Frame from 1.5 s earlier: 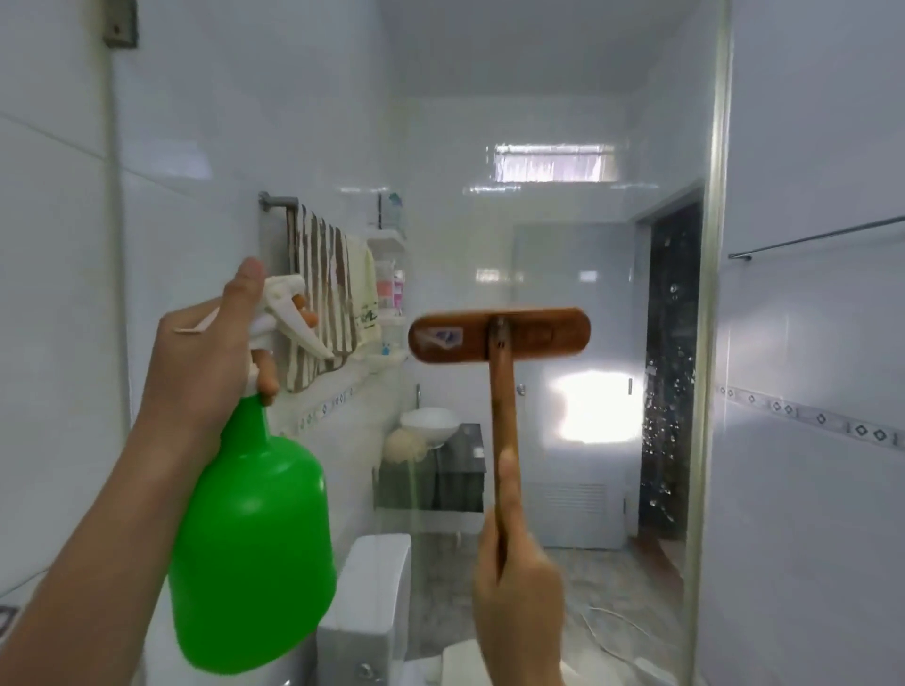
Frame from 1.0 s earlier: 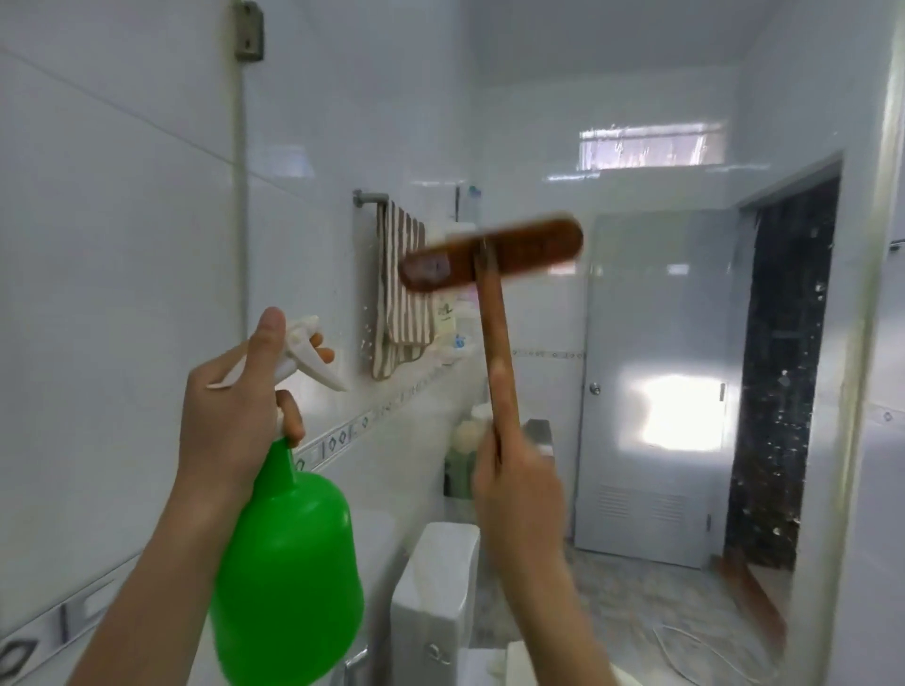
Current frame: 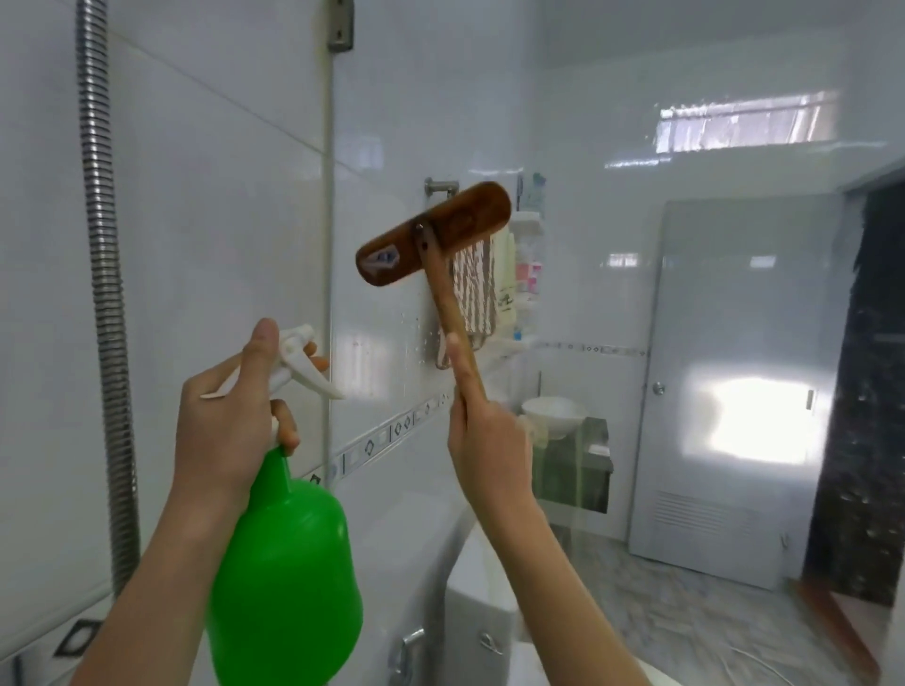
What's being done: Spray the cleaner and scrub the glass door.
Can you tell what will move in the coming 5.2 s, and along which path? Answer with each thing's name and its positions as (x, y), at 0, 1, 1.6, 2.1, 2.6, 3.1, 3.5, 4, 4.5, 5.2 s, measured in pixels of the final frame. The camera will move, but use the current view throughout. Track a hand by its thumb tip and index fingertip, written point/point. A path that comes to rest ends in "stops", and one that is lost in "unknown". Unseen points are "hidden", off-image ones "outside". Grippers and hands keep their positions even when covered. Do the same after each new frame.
green spray bottle: (283, 566) (312, 573) (366, 629) outside outside outside outside outside outside outside
wooden scrub brush: (436, 266) (498, 200) (594, 393) (627, 330) (646, 313) (648, 318) (598, 502) (510, 560) (479, 542) (595, 409)
left hand: (265, 311)/(319, 334) (283, 349)/(334, 364) (409, 415)/(422, 426) (491, 488)/(508, 497) (480, 505)/(501, 546) (476, 530)/(484, 568) (416, 508)/(440, 511) (355, 502)/(382, 512) (315, 526)/(352, 534) (366, 511)/(402, 522)
right hand: (460, 402)/(471, 338) (504, 338)/(520, 280) (613, 550)/(626, 486) (629, 465)/(676, 408) (637, 409)/(621, 449) (639, 418)/(624, 453) (590, 617)/(575, 643) (524, 679)/outside (470, 650)/(463, 685) (574, 518)/(561, 549)

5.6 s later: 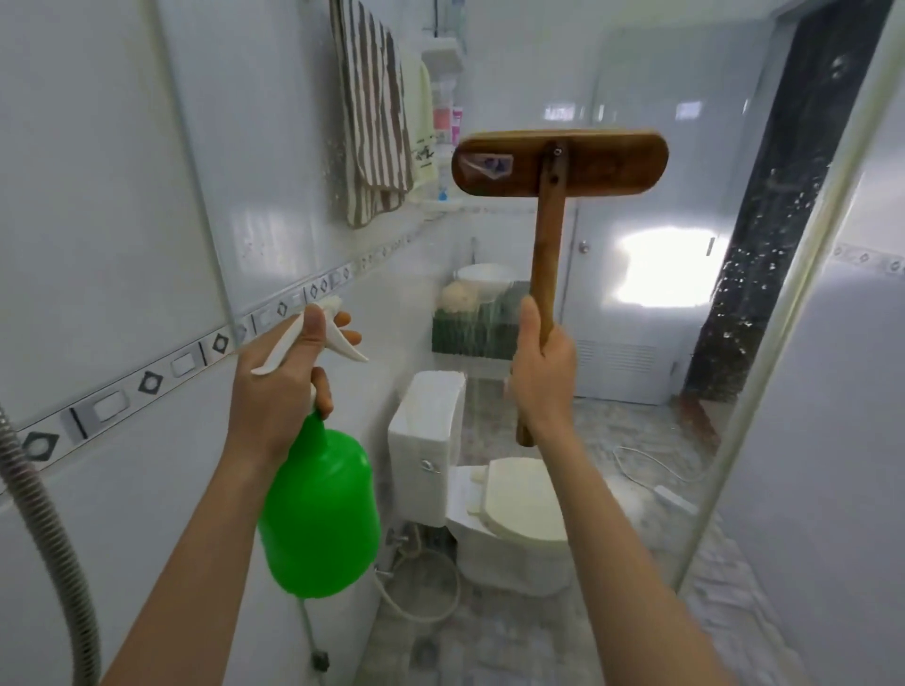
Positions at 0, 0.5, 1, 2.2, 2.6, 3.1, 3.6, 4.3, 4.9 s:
green spray bottle: (318, 495) (385, 468) (437, 450) (380, 532) (355, 590) (288, 602) (247, 630) (333, 615) (420, 611)
wooden scrub brush: (553, 204) (638, 225) (693, 283) (517, 297) (488, 455) (392, 422) (300, 357) (514, 470) (578, 412)
left hand: (309, 302)/(350, 318) (381, 272)/(423, 290) (442, 259)/(485, 278) (385, 366)/(411, 372) (336, 429)/(369, 427) (247, 456)/(287, 442) (196, 475)/(241, 465) (309, 471)/(345, 468) (410, 465)/(441, 466)
right hand: (524, 307)/(512, 342) (604, 322)/(589, 372) (659, 364)/(640, 409) (515, 391)/(513, 420) (487, 535)/(485, 551) (404, 498)/(413, 518) (328, 428)/(346, 449) (512, 551)/(510, 557) (567, 492)/(561, 521)

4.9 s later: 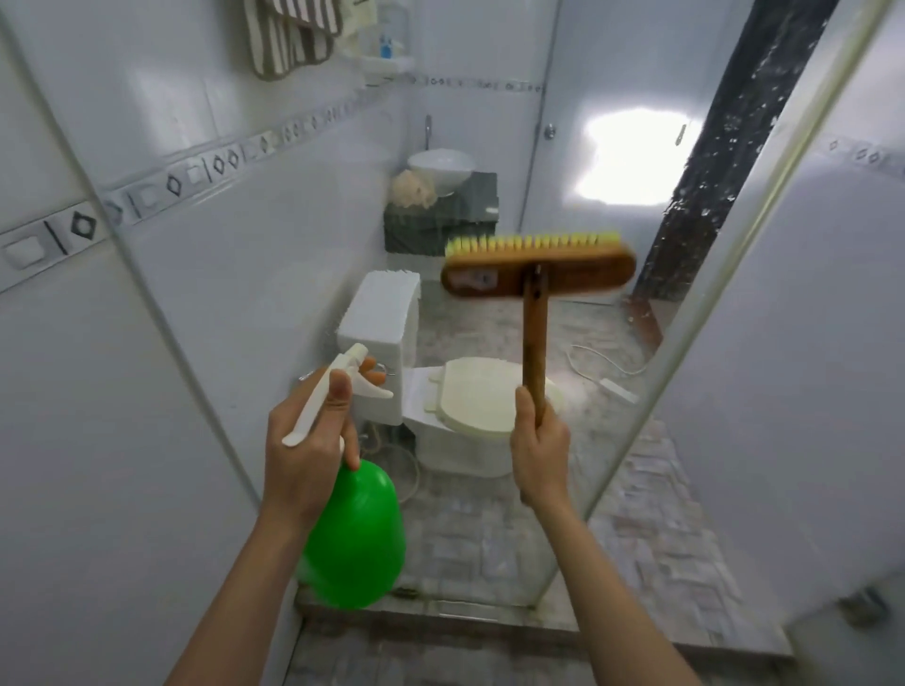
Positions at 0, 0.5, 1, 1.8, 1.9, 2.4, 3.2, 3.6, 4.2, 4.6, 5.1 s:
green spray bottle: (353, 521) (396, 566) (486, 584) (438, 582) (436, 583) (432, 587) (433, 603) (423, 597) (381, 611) (411, 614) (423, 607)
wooden scrub brush: (536, 306) (571, 285) (572, 425) (564, 390) (556, 411) (561, 464) (552, 471) (484, 498) (477, 505) (548, 519) (569, 542)
left hand: (337, 368)/(376, 368) (369, 423)/(388, 401) (429, 455)/(450, 436) (444, 483)/(459, 478) (443, 492)/(459, 488) (434, 510)/(446, 511) (449, 528)/(457, 529) (416, 535)/(426, 510) (367, 541)/(386, 525) (401, 539)/(422, 530) (421, 542)/(441, 526)
right hand: (519, 390)/(511, 418) (558, 388)/(555, 387) (584, 508)/(591, 459) (549, 446)/(574, 413) (544, 456)/(571, 420) (554, 493)/(576, 469) (544, 497)/(564, 475) (481, 527)/(495, 508) (479, 544)/(488, 523) (533, 547)/(553, 530) (548, 574)/(573, 551)

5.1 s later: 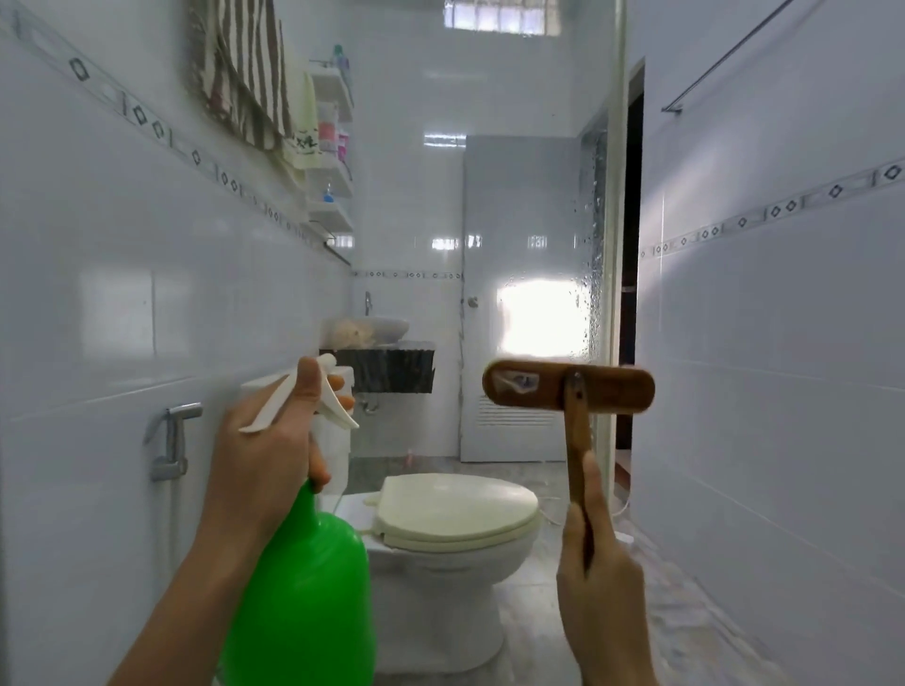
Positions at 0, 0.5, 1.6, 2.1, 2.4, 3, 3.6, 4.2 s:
green spray bottle: (300, 580) (270, 577) outside outside outside outside outside outside
wooden scrub brush: (575, 421) (533, 374) (152, 50) (117, 191) (118, 402) (170, 566) (393, 657) outside
left hand: (303, 354)/(349, 381) (264, 357)/(316, 391) outside outside outside outside outside outside
right hand: (561, 510)/(589, 447) (516, 460)/(539, 401) (185, 123)/(172, 53) (165, 270)/(155, 200) (189, 492)/(146, 417) (256, 639)/(222, 584) outside/(448, 680) outside

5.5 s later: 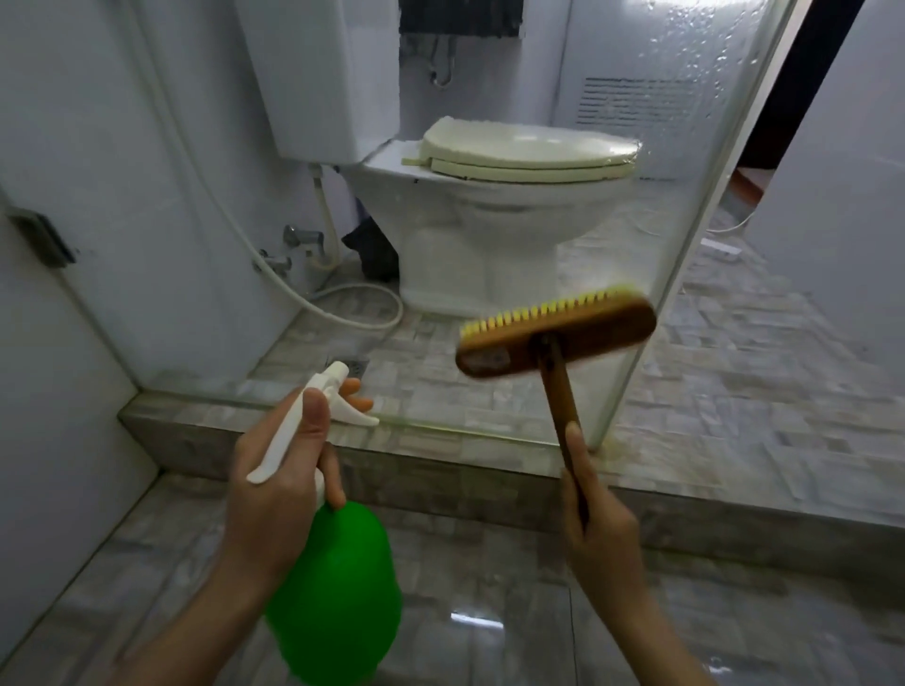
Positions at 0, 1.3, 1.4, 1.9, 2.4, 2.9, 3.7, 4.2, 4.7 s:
green spray bottle: (334, 573) (208, 607) (199, 609) (110, 636) (14, 654) outside outside outside (45, 615)
wooden scrub brush: (554, 372) (427, 424) (365, 410) (265, 396) (145, 380) (102, 374) (85, 271) (22, 195) (279, 303)
left hand: (312, 393)/(365, 398) (165, 425)/(223, 418) (149, 433)/(208, 416) (49, 451)/(115, 433) outside/(19, 459) outside outside outside outside/(30, 391)
right hand: (559, 476)/(574, 422) (481, 549)/(446, 461) (447, 512)/(397, 440) (355, 460)/(287, 411) (240, 424)/(167, 382) (192, 419)/(124, 381) (194, 349)/(119, 282) (136, 280)/(56, 206) (310, 381)/(293, 322)

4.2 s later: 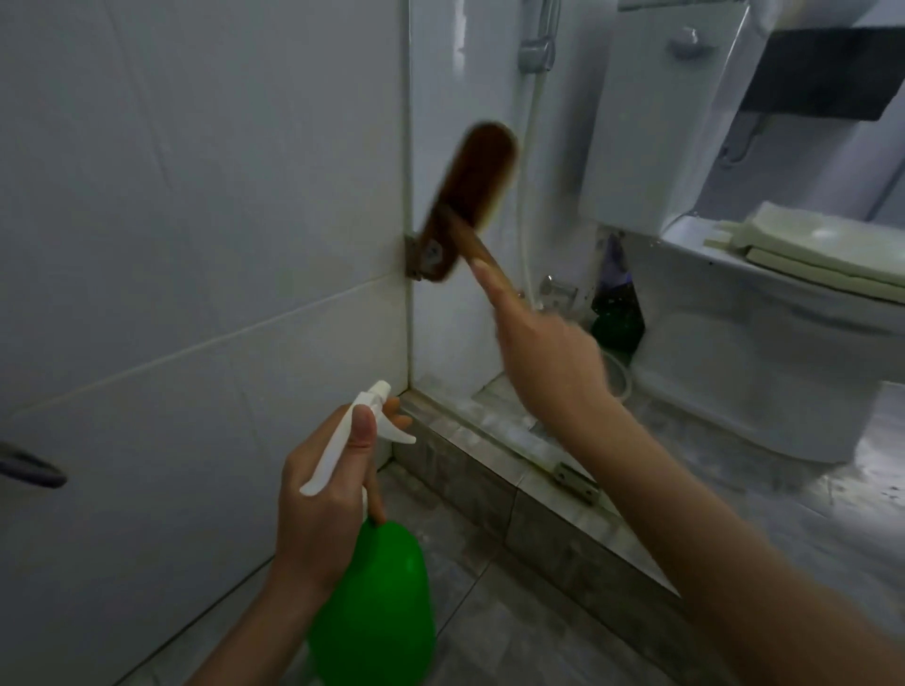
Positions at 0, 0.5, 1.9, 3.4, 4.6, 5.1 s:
green spray bottle: (373, 591) (405, 616) outside (346, 627) (469, 619) (347, 425)
wooden scrub brush: (467, 233) (639, 384) (622, 584) (514, 492) (634, 544) (593, 354)
left hand: (359, 409)/(403, 411) (405, 402)/(441, 402) (496, 473)/(526, 464) (340, 427)/(382, 425) (469, 496)/(460, 506) (253, 251)/(240, 248)
right hand: (506, 318)/(486, 247) (644, 478)/(646, 408) (610, 672)/(631, 609) (462, 556)/(498, 515) (647, 613)/(621, 556) (609, 321)/(544, 276)

